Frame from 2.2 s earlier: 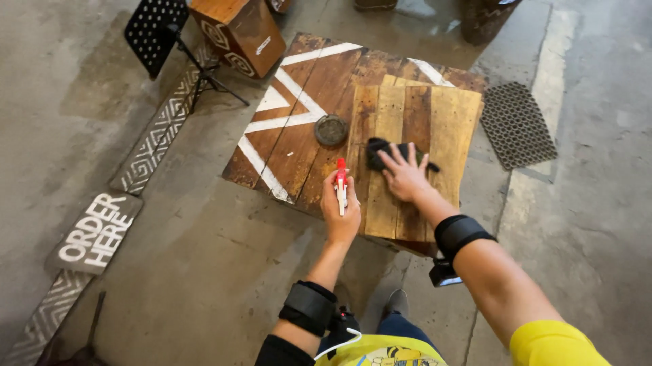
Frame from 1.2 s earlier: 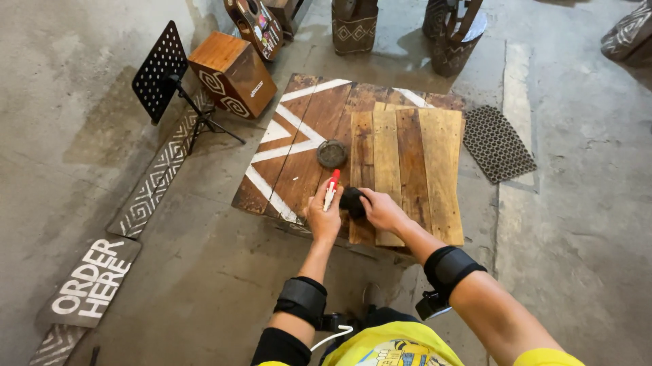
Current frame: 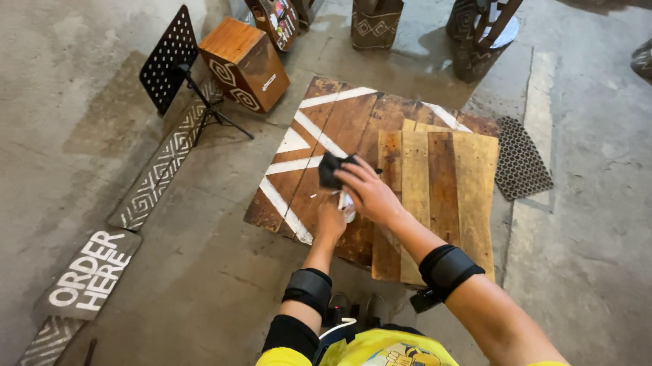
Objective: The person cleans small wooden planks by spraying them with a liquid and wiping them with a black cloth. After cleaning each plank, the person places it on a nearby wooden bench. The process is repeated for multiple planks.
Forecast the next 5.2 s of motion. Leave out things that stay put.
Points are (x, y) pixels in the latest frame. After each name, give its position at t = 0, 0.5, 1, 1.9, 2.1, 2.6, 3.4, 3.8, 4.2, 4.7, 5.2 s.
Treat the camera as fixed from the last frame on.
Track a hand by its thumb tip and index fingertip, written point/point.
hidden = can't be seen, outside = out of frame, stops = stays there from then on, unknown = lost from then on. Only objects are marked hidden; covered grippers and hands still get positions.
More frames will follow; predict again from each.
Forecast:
black cloth: (335, 171) (340, 185) (344, 181) (344, 181) (344, 181) (344, 181) (344, 181) (344, 181) (344, 181) hidden hidden
light and dark striped wooden plank panel: (433, 203) (433, 203) (433, 203) (429, 206) (430, 207) (443, 212) (541, 193) (582, 143) (610, 84) (637, 28) outside
left hand: (354, 204)/(348, 193) (350, 214)/(334, 198) (383, 234)/(364, 230) (391, 250)/(355, 255) (390, 248)/(356, 254) (406, 252)/(368, 250) (516, 242)/(467, 238) (561, 178)/(513, 175) (584, 108)/(540, 110) (613, 47)/(580, 50) outside
right hand: (349, 183)/(341, 167) (340, 201)/(341, 168) (396, 199)/(408, 182) (462, 206)/(478, 213) (467, 206)/(481, 211) (487, 217)/(502, 226) (594, 196)/(599, 202) (630, 147)/(636, 155) outside outside outside

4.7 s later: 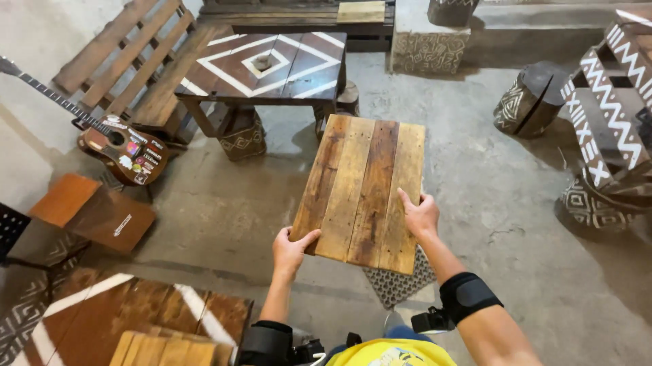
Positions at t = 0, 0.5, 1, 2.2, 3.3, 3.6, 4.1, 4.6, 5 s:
light and dark striped wooden plank panel: (362, 190) (378, 118) (375, 58) outside outside outside outside outside outside
left hand: (317, 231)/(300, 228) (337, 159)/(323, 158) (340, 91)/(328, 94) outside outside outside outside outside outside
right hand: (399, 192)/(415, 197) (410, 127)/(423, 136) (403, 70)/(414, 79) outside outside outside outside outside outside

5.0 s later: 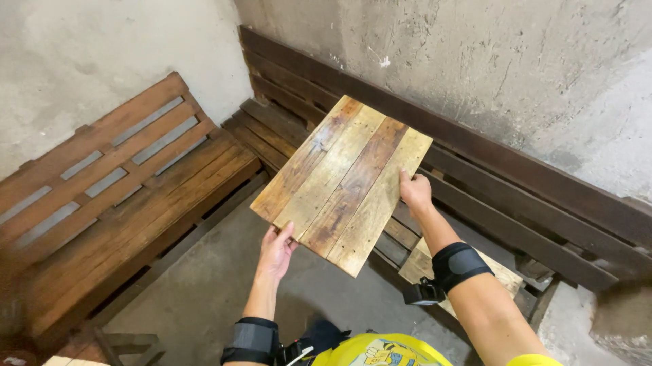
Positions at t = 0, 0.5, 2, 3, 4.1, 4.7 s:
light and dark striped wooden plank panel: (344, 183) (342, 152) (319, 144) (372, 171) (392, 212) (394, 215)
left hand: (291, 224)/(290, 218) (288, 171)/(288, 168) (266, 123)/(276, 128) (341, 142)/(345, 148) (371, 183)/(371, 186) (370, 194)/(370, 190)
right hand: (401, 170)/(403, 180) (393, 155)/(393, 165) (353, 165)/(360, 175) (386, 195)/(384, 204) (398, 234)/(398, 239) (399, 234)/(401, 244)

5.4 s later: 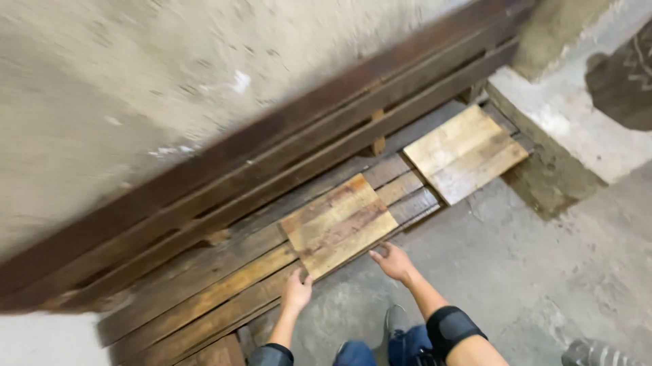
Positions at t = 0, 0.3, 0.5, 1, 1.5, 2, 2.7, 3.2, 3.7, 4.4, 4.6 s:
left hand: (312, 274)/(301, 266) (308, 270)/(286, 259) (321, 257)/(294, 243) (383, 242)/(350, 223) (404, 212)/(369, 199) (462, 229)/(402, 225) (623, 314)/(529, 314) outside outside outside outside
right hand: (370, 252)/(382, 242) (380, 258)/(393, 240) (399, 256)/(411, 229) (454, 249)/(462, 214) (476, 220)/(476, 184) (496, 199)/(481, 163) (560, 270)/(525, 229) outside/(599, 334) outside outside outside

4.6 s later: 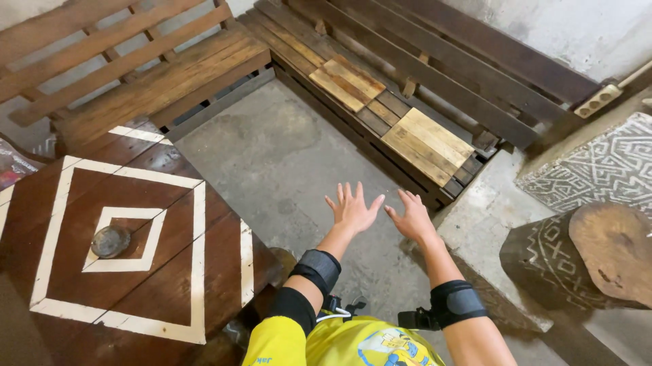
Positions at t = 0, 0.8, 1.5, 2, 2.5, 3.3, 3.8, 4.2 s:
left hand: (383, 198)/(357, 182) (303, 352)/(285, 312) outside outside outside outside outside outside
right hand: (386, 208)/(400, 189) (338, 356)/(365, 328) outside outside outside outside outside outside

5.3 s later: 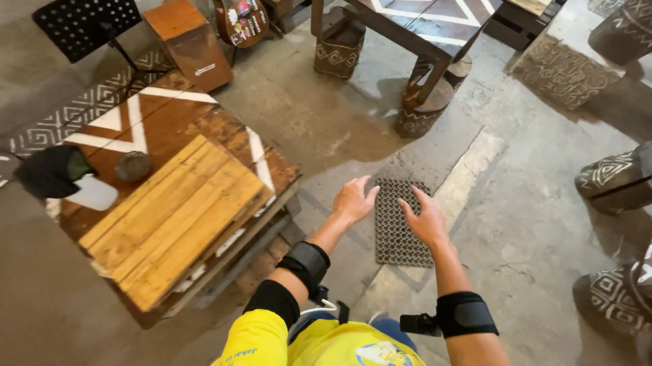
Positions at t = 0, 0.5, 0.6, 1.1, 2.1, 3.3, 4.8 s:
white spray bottle with red nozzle: (90, 191) (90, 191) (90, 191) (90, 191) (90, 191) (105, 195) (140, 184)
black cloth: (51, 171) (51, 171) (51, 171) (51, 171) (51, 171) (63, 160) (96, 171)
left hand: (378, 189)/(368, 176) (320, 225)/(312, 210) (310, 243)/(300, 227) (232, 284)/(228, 261) (121, 248)/(123, 230) (82, 172)/(76, 160) (118, 189)/(122, 176)
right hand: (401, 202)/(415, 186) (359, 246)/(376, 228) (344, 264)/(360, 244) (270, 302)/(290, 277) (131, 251)/(157, 231) (56, 162)/(95, 150) (94, 179)/(119, 160)

